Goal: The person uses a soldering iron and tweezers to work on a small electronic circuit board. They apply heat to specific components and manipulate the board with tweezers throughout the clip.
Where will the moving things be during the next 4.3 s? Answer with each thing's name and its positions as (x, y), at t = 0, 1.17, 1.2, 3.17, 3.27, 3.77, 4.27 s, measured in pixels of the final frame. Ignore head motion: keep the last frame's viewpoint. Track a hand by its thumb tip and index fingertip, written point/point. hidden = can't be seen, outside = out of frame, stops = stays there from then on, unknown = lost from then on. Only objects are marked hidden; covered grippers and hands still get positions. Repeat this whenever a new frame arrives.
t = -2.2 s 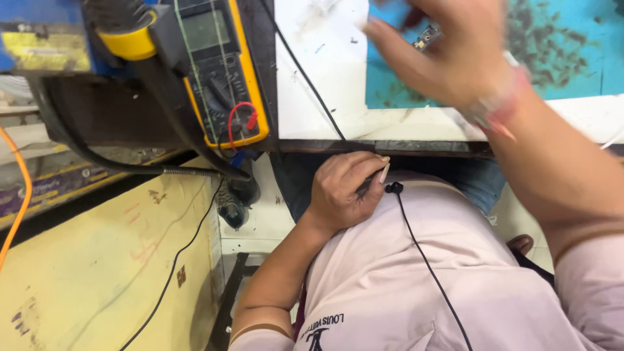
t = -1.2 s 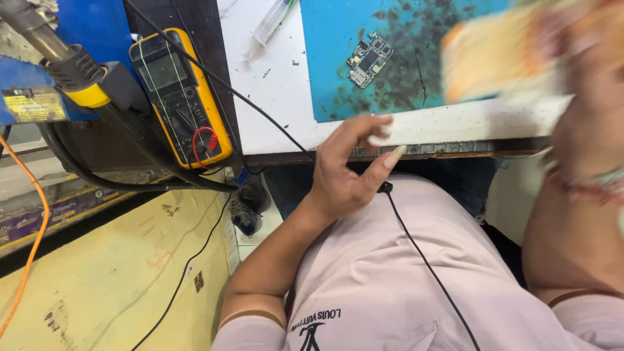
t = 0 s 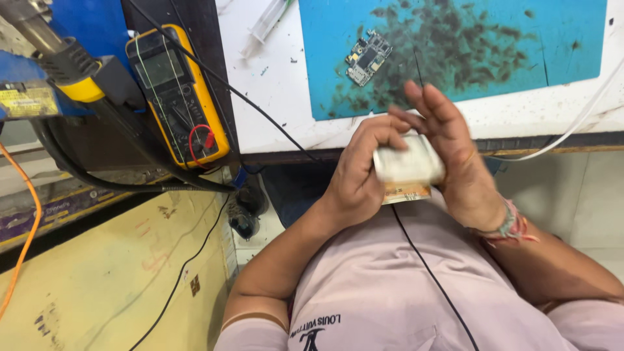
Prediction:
bundle of banknotes: (407, 168) (371, 202) (370, 202) hidden hidden hidden hidden
black soldering iron: hidden hidden hidden (316, 52) (373, 75) (451, 114) (437, 133)
left hand: (391, 161)/(399, 144) (288, 188)/(281, 196) (288, 191)/(280, 200) (330, 302)/(323, 282) (311, 246)/(313, 245) (369, 101)/(360, 81) (369, 107)/(363, 81)
right hand: (454, 156)/(426, 95) (387, 195)/(388, 203) (387, 193)/(388, 202) (298, 32)/(301, 2) (360, 70)/(368, 41) (436, 109)/(443, 100) (414, 120)/(426, 113)

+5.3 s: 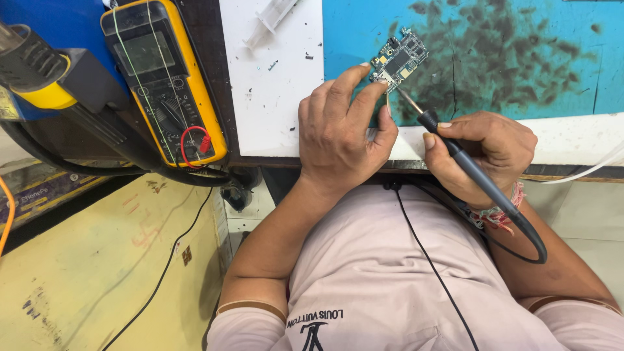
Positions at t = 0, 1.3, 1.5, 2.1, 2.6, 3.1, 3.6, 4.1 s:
black soldering iron: (456, 152) (452, 156) (449, 157) (453, 155) (480, 145) (519, 115) (517, 82) (517, 82)
small circuit board: (398, 60) (399, 62) (399, 62) (399, 62) (397, 65) (403, 77) (406, 76) (401, 79)
left hand: (385, 110)/(382, 82) (385, 110)/(382, 83) (385, 111)/(382, 82) (384, 112)/(383, 84) (384, 111)/(381, 83) (394, 116)/(391, 97) stops
right hand: (429, 136)/(448, 130) (424, 138)/(443, 131) (422, 137)/(442, 131) (423, 137)/(443, 132) (459, 124)/(480, 116) (491, 106)/(508, 87) (593, 80)/(596, 66) outside

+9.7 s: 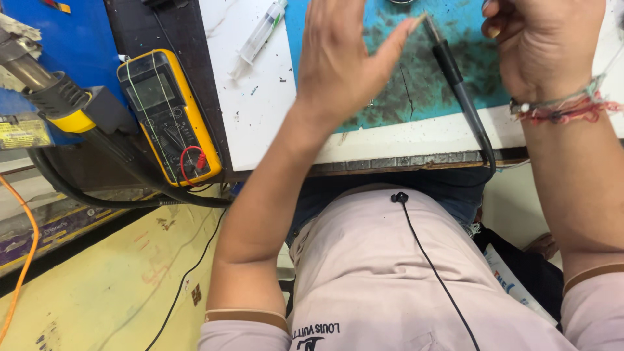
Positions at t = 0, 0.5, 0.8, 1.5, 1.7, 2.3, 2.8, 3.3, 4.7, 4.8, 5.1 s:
black soldering iron: (457, 85) (457, 85) (464, 74) (478, 140) (454, 155) (437, 166) stops
metal tweezers: hidden hidden (303, 106) (327, 120) (326, 120) (324, 121) (322, 120) (321, 121) (322, 125) stops
left hand: (412, 26)/outside (367, 76)/(370, 59) (347, 107)/(335, 99) (363, 109)/(352, 104) (361, 110)/(351, 105) (361, 110)/(351, 105) (360, 111)/(349, 104) stops
right hand: outside (421, 100)/(451, 54) (456, 94)/(458, 86) (465, 131)/(472, 115) (434, 141)/(447, 131) (409, 148)/(424, 142) stops

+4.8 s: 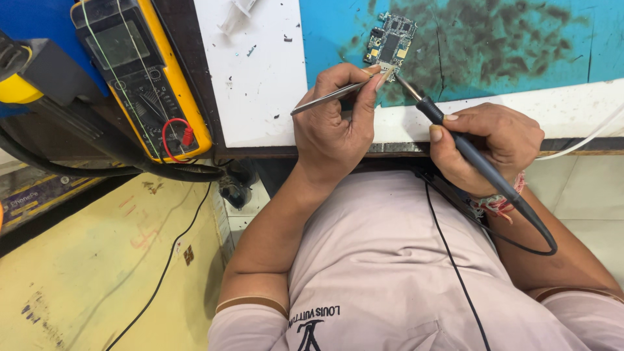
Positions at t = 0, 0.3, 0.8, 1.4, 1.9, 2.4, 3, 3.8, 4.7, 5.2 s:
black soldering iron: (460, 142) (462, 145) (463, 147) (462, 144) (461, 145) (462, 144) (462, 147) (461, 147) (469, 146) (502, 141)
right hand: (438, 123)/(454, 121) (437, 122)/(456, 122) (439, 123)/(458, 123) (439, 123)/(458, 123) (439, 123)/(456, 122) (438, 126)/(455, 123) (440, 124)/(456, 121) (440, 127)/(456, 124) (446, 124)/(463, 120) (483, 126)/(490, 112)

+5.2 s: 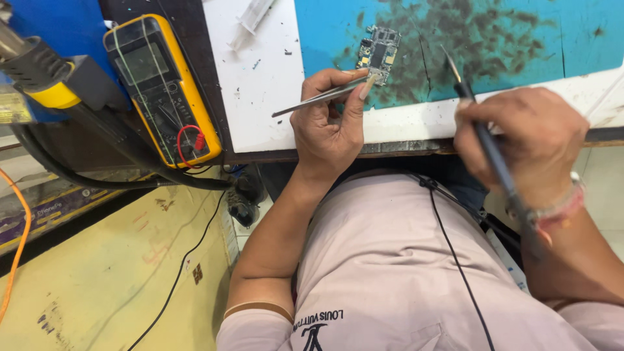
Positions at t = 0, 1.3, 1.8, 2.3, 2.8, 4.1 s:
black soldering iron: (484, 135) (540, 103) (443, 143) (438, 142) stops
metal tweezers: (320, 98) (312, 97) (327, 103) (331, 103) stops
right hand: (466, 123)/(471, 110) (500, 106)/(515, 82) (414, 123)/(432, 117) (412, 125)/(430, 119) (411, 127)/(429, 118) (413, 121)/(430, 115)

